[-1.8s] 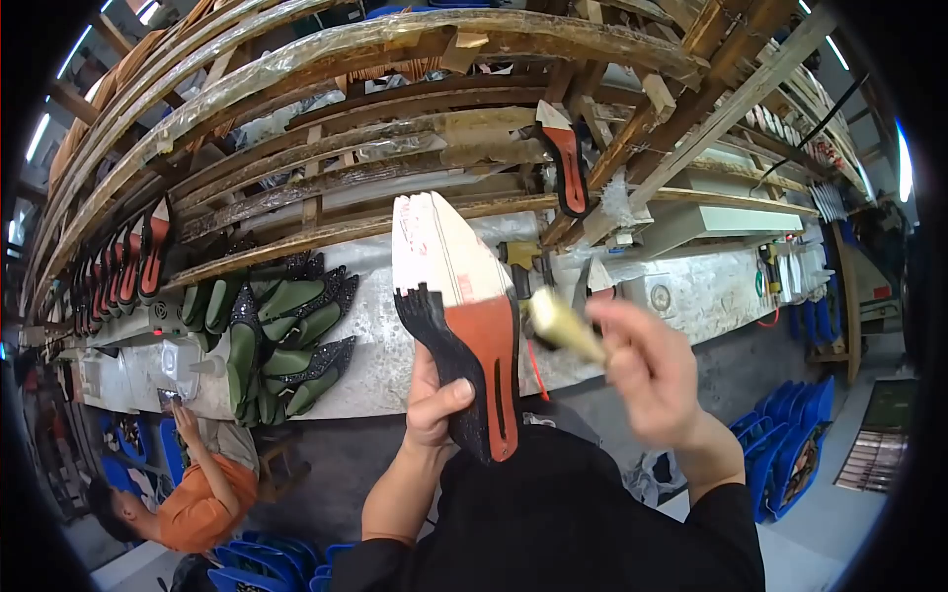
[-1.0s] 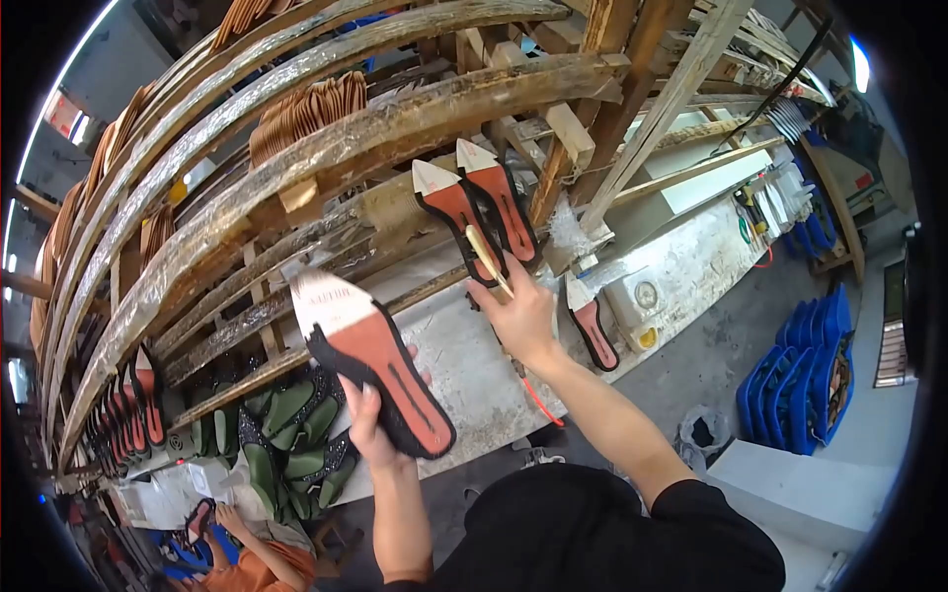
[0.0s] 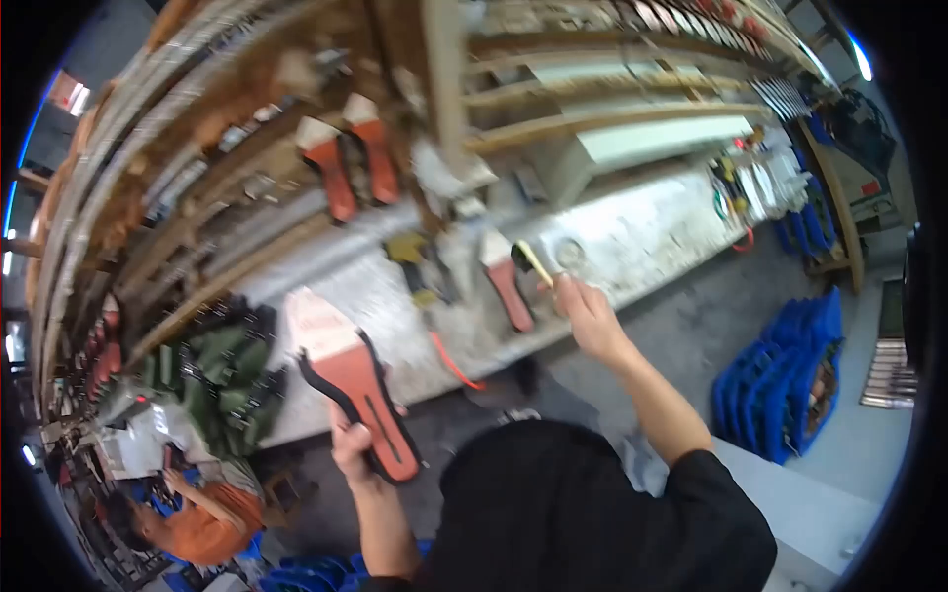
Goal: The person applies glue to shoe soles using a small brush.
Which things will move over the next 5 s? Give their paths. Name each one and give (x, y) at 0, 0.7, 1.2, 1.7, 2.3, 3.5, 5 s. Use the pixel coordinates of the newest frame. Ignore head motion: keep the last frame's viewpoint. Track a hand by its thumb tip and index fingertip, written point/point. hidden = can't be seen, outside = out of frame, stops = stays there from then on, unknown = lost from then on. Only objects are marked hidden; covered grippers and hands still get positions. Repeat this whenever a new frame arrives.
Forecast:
small yellow glue brush: (536, 266) (585, 320) (581, 321) (621, 306) (605, 363) (614, 372) (584, 403)
stack of red, black and white soles: (350, 385) (496, 394) (516, 393) (592, 364) (577, 406) (530, 420) (535, 411)
red sole with white toe: (354, 383) (510, 387) (530, 386) (610, 362) (605, 404) (546, 422) (550, 410)
left hand: (368, 430)/(351, 363) (518, 436)/(482, 377) (534, 431)/(506, 381) (593, 420)/(574, 344) (587, 488)/(554, 391) (566, 486)/(495, 397) (551, 464)/(496, 384)
right hand: (550, 295)/(548, 281) (602, 327)/(600, 328) (607, 332)/(601, 333) (650, 318)/(639, 308) (645, 316)/(634, 305) (638, 358)/(621, 360) (626, 373)/(605, 378)

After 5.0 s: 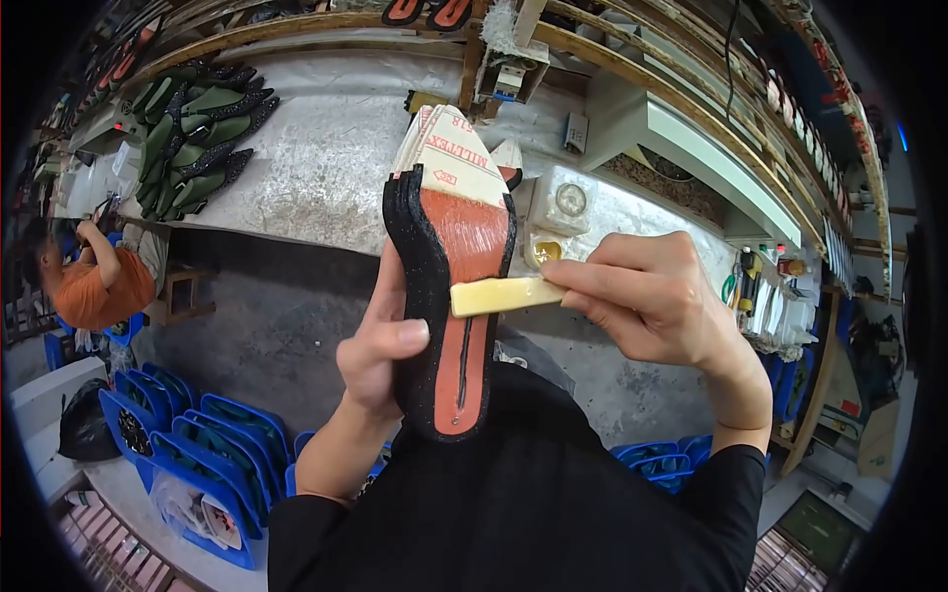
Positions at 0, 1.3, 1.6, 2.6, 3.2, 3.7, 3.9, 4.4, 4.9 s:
small yellow glue brush: (514, 295) (354, 73) (149, 146) (323, 55) (370, 21) (361, 5) (296, 76) (633, 185) (636, 266)
stack of red, black and white soles: (450, 266) (279, 148) (231, 100) (261, 32) (226, 65) (239, 97) (308, 110) (492, 268) (535, 283)
red sole with white toe: (468, 266) (314, 154) (258, 106) (293, 26) (372, 1) stops
red sole with white toe: hidden hidden hidden hidden (230, 65) (242, 98) (317, 114) (507, 280) (546, 292)
left hand: (425, 345)/(430, 213) (282, 273)/(265, 138) (208, 196)/(222, 102) (253, 37)/(268, 12) (206, 76)/(229, 51) (213, 140)/(251, 83) (247, 179)/(316, 94) (422, 416)/(478, 225) (495, 428)/(522, 240)
right hand: (586, 294)/(559, 276) (421, 118)/(395, 71) (210, 105)/(200, 81) (238, 108)/(295, 70) (341, 38)/(377, 24) (318, 47)/(351, 24) (364, 97)/(355, 49) (654, 290)/(657, 253) (653, 336)/(656, 312)

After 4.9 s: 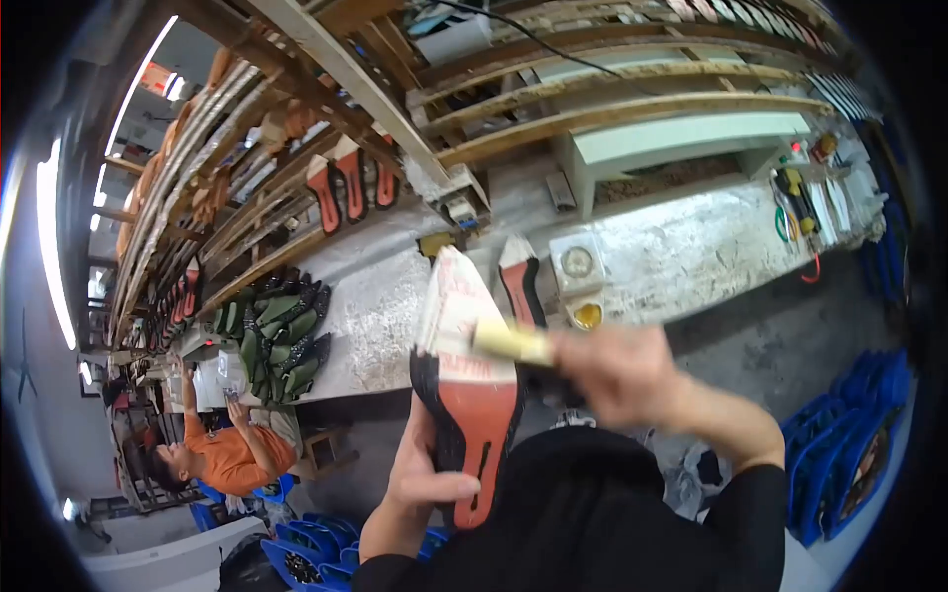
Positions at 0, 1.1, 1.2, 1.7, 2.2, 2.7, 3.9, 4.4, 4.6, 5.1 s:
small yellow glue brush: (521, 345) (483, 403) (478, 420) (482, 392) (394, 330) (279, 334) (265, 310) (292, 224) (296, 228) (570, 338)
stack of red, black and white soles: (467, 388) (451, 387) (449, 387) (436, 379) (377, 399) (265, 363) (245, 295) (234, 287) (240, 308) (295, 348)
red sole with white toe: (478, 389) (468, 382) (466, 382) (452, 372) (390, 395) (278, 361) (252, 287) (286, 210) (289, 210) (297, 215)
red sole with white toe: hidden hidden hidden hidden hidden hidden hidden (236, 286) (242, 308) (298, 348)
left hand: (469, 490)/(450, 362) (434, 426)/(436, 352) (427, 409)/(432, 352) (415, 400)/(417, 349) (371, 448)/(362, 376) (265, 407)/(261, 351) (246, 302)/(243, 282) (228, 296)/(229, 276) (233, 322)/(237, 299) (295, 376)/(298, 332)
right hand: (580, 383)/(550, 373) (542, 384)/(504, 381) (536, 394)/(498, 394) (512, 392)/(476, 377) (427, 317)/(387, 311) (293, 347)/(277, 342) (249, 352)/(266, 317) (285, 251)/(301, 228) (289, 255)/(306, 232) (578, 350)/(581, 351)

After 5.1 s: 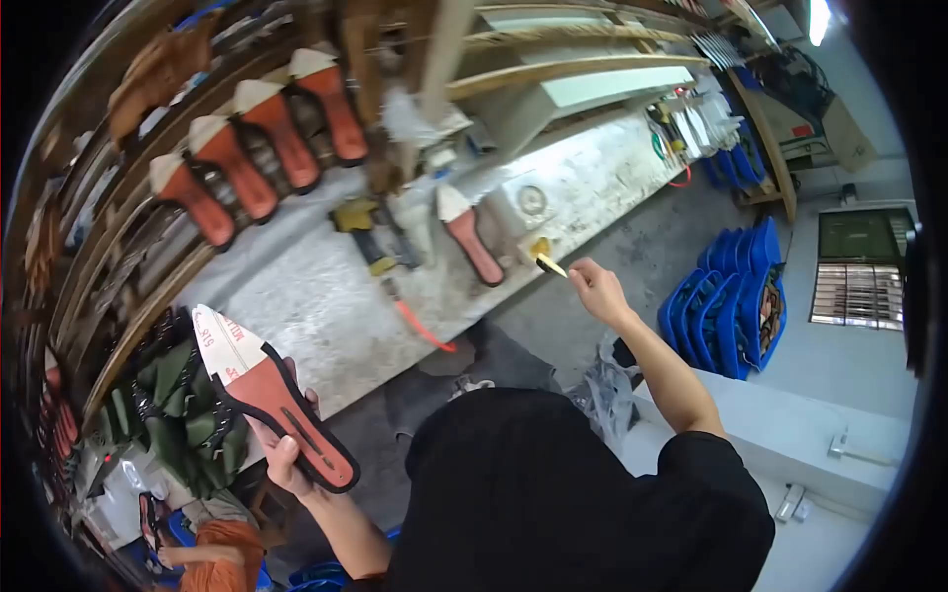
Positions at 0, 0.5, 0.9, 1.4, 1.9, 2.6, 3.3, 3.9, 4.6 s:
small yellow glue brush: (554, 266) (554, 252) (551, 256) (612, 268) (627, 308) (657, 220) (666, 317) (635, 329) (650, 311)
stack of red, black and white soles: (271, 398) (499, 348) (509, 343) (542, 313) (615, 314) (607, 360) (592, 353) (618, 354) (621, 350)
red sole with white toe: (275, 395) (520, 337) (533, 330) (566, 307) (658, 309) (652, 353) (636, 350) (673, 355) (669, 354)
left hand: (302, 439)/(256, 372) (526, 385)/(470, 327) (539, 374)/(492, 326) (555, 348)/(529, 298) (636, 379)/(590, 295) (632, 434)/(580, 348) (628, 418)/(559, 336) (644, 408)/(599, 333) (649, 410)/(583, 322)
right hand: (570, 275)/(567, 276) (568, 260)/(566, 259) (566, 271)/(563, 272) (634, 271)/(624, 264) (652, 266)/(648, 265) (664, 223)/(662, 208) (679, 297)/(675, 300) (663, 302)/(656, 303) (681, 286)/(676, 285)

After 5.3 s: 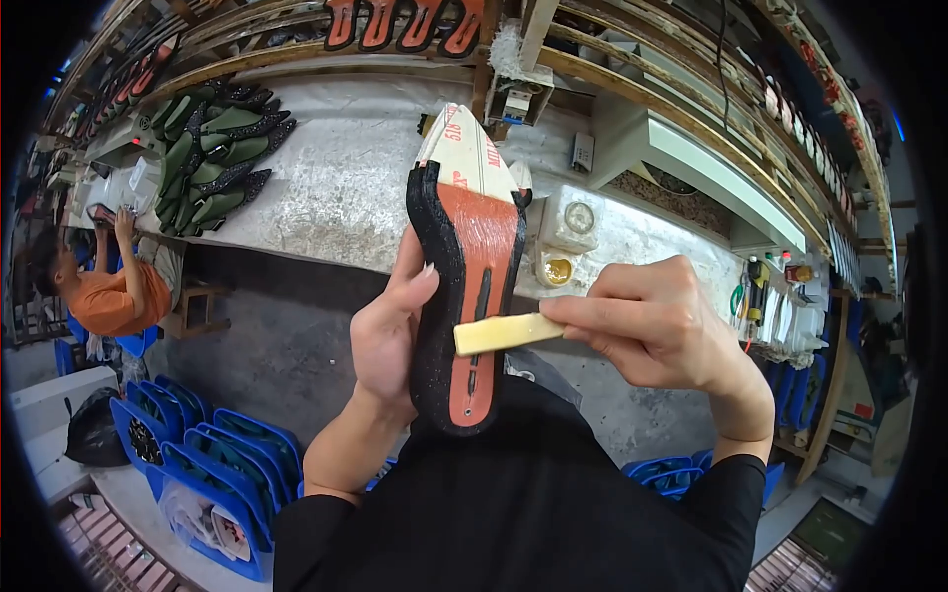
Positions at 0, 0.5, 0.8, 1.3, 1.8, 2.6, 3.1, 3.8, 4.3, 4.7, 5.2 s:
small yellow glue brush: (515, 332) (599, 185) (470, 119) (201, 92) (207, 75) (291, 37) (288, 37) (377, 123) (651, 228) (676, 201) (682, 195)
stack of red, black and white soles: (462, 263) (441, 232) (369, 177) (212, 102) (211, 89) (203, 62) (199, 99) (358, 166) (555, 260) (527, 214) (507, 201)
red sole with white toe: (478, 263) (462, 235) (407, 198) (257, 117) (251, 104) (298, 26) (311, 34) stops
red sole with white toe: hidden hidden hidden hidden hidden (205, 61) (202, 98) (369, 174) (567, 271) (540, 223) (520, 209)
left hand: (433, 288)/(447, 208) (418, 249)/(431, 175) (362, 263)/(354, 148) (194, 154)/(214, 99) (197, 113)/(218, 78) (197, 65)/(208, 48) (184, 123)/(208, 88) (268, 248)/(356, 149) (496, 373)/(539, 225) (494, 331)/(522, 184) (461, 310)/(501, 174)
right hand: (589, 323)/(561, 309) (643, 253)/(624, 221) (551, 162)/(517, 126) (219, 100)/(211, 85) (197, 99)/(206, 73) (257, 62)/(284, 51) (263, 59)/(290, 46) (530, 134)/(511, 80) (714, 259)/(728, 224) (677, 285)/(682, 245) (692, 264)/(693, 224)

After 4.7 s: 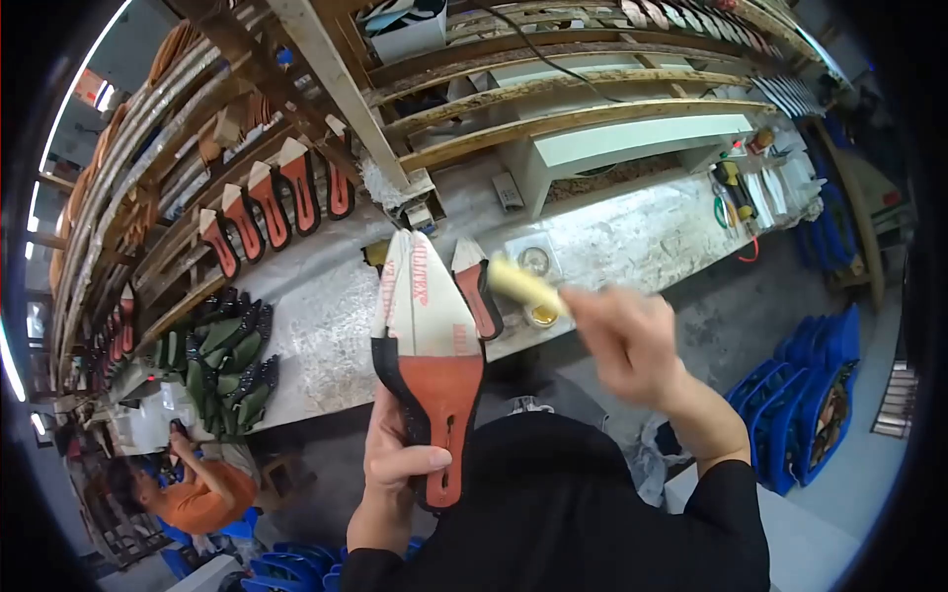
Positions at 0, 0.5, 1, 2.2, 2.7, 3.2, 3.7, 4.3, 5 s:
small yellow glue brush: (530, 289) (527, 289) (451, 374) (423, 423) (423, 386) (434, 348) (522, 338) (549, 326) (433, 141)
stack of red, black and white soles: (428, 367) (411, 363) (415, 371) (387, 390) (381, 403) (399, 366) (399, 329) (415, 315) (347, 353)
red sole with white toe: (441, 367) (424, 362) (429, 369) (397, 388) (390, 402) (412, 364) (412, 323) (443, 281) (401, 121)
left hand: (447, 462)/(415, 341) (422, 457)/(398, 339) (424, 453)/(406, 335) (352, 423)/(366, 373) (373, 456)/(365, 383) (406, 420)/(392, 351) (406, 356)/(392, 312) (406, 315)/(390, 281) (329, 365)/(326, 328)
right hand: (571, 353)/(545, 339) (569, 338)/(543, 319) (517, 361)/(482, 356) (482, 387)/(452, 379) (482, 364)/(445, 358) (493, 373)/(466, 352) (505, 411)/(509, 350) (490, 386)/(502, 340) (412, 178)/(436, 153)

